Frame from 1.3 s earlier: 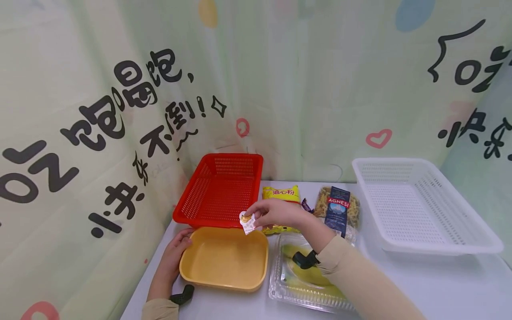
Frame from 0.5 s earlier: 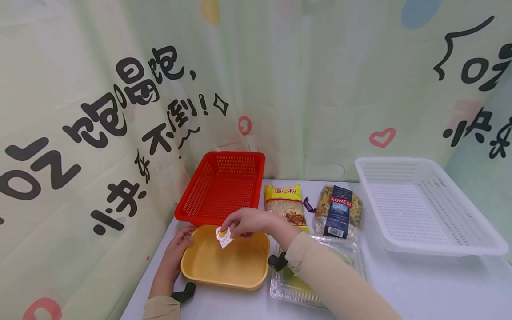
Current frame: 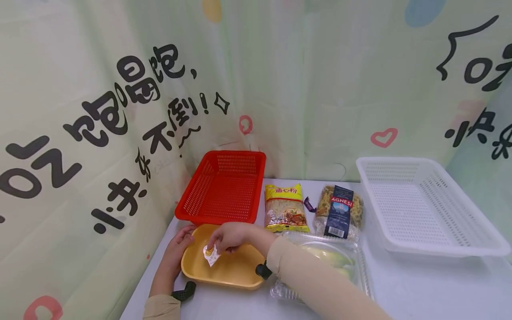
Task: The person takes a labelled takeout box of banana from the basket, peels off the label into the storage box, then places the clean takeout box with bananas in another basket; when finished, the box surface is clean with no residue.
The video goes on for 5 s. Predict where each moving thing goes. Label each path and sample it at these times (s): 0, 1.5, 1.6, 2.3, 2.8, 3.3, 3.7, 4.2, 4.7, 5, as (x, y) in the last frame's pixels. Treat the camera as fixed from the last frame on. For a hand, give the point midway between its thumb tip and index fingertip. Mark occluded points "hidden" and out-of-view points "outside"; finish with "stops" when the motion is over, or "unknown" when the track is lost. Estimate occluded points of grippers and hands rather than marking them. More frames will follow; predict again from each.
small white banana label sticker: (211, 254) (223, 259) stops
right hand: (223, 249) (236, 255) (236, 255) (244, 255) (241, 256) (235, 249) (257, 231) (298, 225) (326, 226) (335, 227)

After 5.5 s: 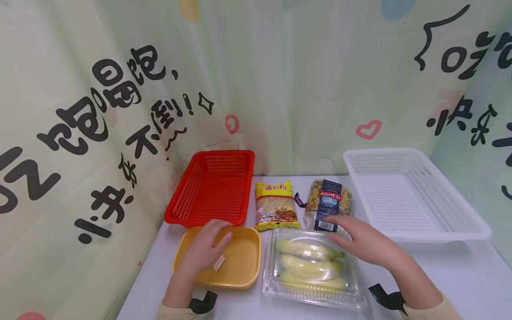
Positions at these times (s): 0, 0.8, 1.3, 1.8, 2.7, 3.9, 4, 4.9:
clear plastic takeout box of bananas: (311, 268) (311, 268) (311, 268) (312, 268) (312, 256) (296, 220) (295, 219) (282, 221)
left hand: (241, 230) (283, 232) (286, 235) (286, 237) (283, 226) (263, 206) (262, 206) (250, 197)
right hand: (331, 225) (344, 228) (342, 234) (340, 236) (341, 224) (332, 197) (331, 197) (317, 199)

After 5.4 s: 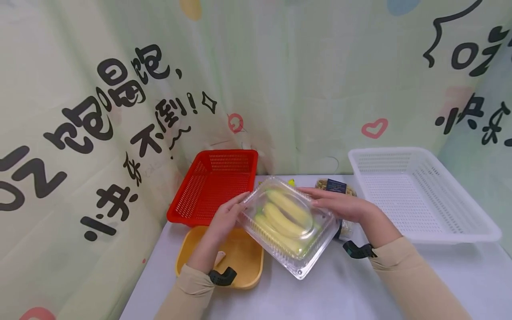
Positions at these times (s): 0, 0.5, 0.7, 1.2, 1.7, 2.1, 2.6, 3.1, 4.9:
clear plastic takeout box of bananas: (288, 225) (283, 217) (276, 209) (260, 188) (245, 182) (232, 182) (223, 179) (218, 184) (218, 191)
left hand: (255, 197) (245, 190) (239, 185) (239, 183) (227, 178) (217, 175) (212, 175) (208, 178) (213, 187)
right hand: (310, 196) (307, 190) (304, 184) (290, 173) (277, 171) (262, 177) (248, 176) (242, 180) (232, 189)

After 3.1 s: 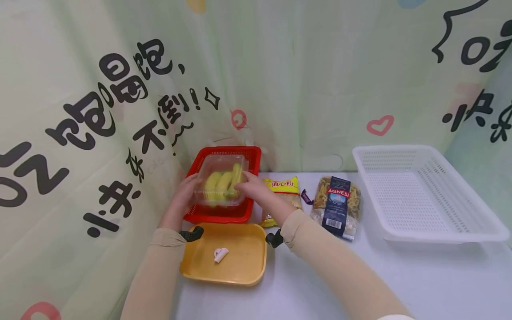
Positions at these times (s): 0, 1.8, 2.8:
right hand: (245, 178) (234, 187) (262, 197)

